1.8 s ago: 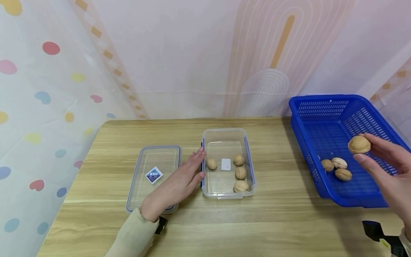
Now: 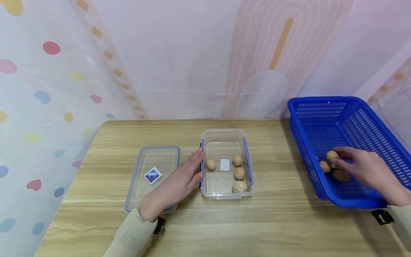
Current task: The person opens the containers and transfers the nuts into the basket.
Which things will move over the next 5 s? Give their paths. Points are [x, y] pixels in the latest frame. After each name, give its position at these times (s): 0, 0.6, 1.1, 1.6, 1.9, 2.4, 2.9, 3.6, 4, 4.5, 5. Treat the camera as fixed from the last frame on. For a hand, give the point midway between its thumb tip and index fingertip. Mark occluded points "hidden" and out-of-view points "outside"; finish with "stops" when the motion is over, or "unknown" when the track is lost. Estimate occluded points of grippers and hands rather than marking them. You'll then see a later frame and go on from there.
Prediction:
walnut: [332, 156] [313, 134] stops
right hand: [323, 155] [325, 156] [339, 151] [339, 152] [325, 157] [285, 163] [249, 164] [215, 157] [207, 159] [203, 158] [202, 161]

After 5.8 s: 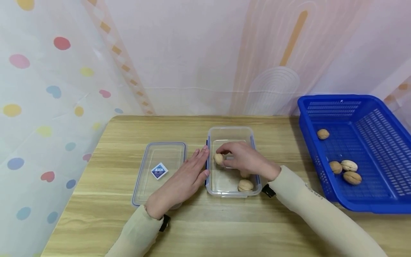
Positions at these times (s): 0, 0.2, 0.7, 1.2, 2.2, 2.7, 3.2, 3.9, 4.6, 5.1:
walnut: [218, 158] [221, 156] [229, 153] [237, 152] [267, 149] [292, 144] [324, 143] [353, 147] [351, 151] [344, 152]
right hand: [209, 158] [211, 155] [219, 153] [228, 152] [257, 149] [283, 144] [312, 143] [342, 144] [340, 150] [332, 152]

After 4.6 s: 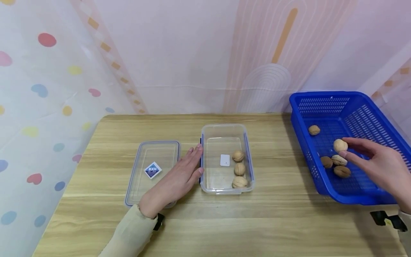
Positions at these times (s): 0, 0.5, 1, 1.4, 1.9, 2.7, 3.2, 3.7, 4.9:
walnut: [340, 146] [334, 147] [332, 150] [328, 152] [334, 134] stops
right hand: [330, 146] [323, 147] [320, 149] [319, 151] [326, 150] [308, 158] [269, 169] [252, 171] [238, 155]

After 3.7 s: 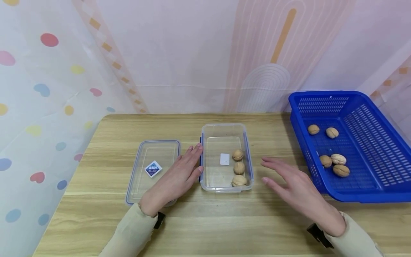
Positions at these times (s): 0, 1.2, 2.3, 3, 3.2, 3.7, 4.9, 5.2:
walnut: [238, 155] [238, 155] [238, 155] [238, 155] [238, 155] [236, 154] [254, 147] [274, 149]
right hand: [252, 170] [238, 154] [239, 167] [239, 168] [239, 167] [241, 166] [376, 169] [378, 169]

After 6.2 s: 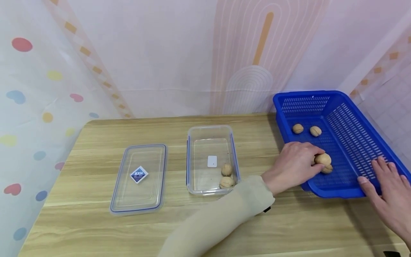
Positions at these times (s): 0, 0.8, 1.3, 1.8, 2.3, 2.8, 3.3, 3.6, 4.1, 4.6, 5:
walnut: [323, 161] [347, 184] stops
left hand: [312, 160] [312, 159] [296, 153] [259, 149] [228, 148] [220, 153] [218, 158] [219, 163] [219, 168] [218, 168] [217, 164]

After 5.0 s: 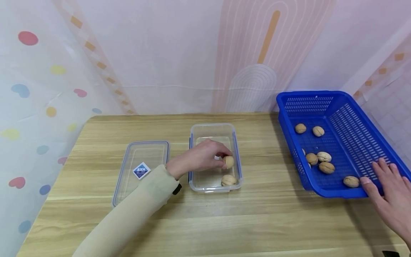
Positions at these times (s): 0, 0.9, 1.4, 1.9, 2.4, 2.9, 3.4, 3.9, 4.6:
walnut: [228, 162] [232, 161] [237, 162] [259, 166] [283, 174] [297, 178] [319, 178] [331, 172] [329, 168]
left hand: [219, 162] [223, 161] [229, 161] [249, 166] [272, 174] [288, 177] [310, 177] [321, 172] [318, 166]

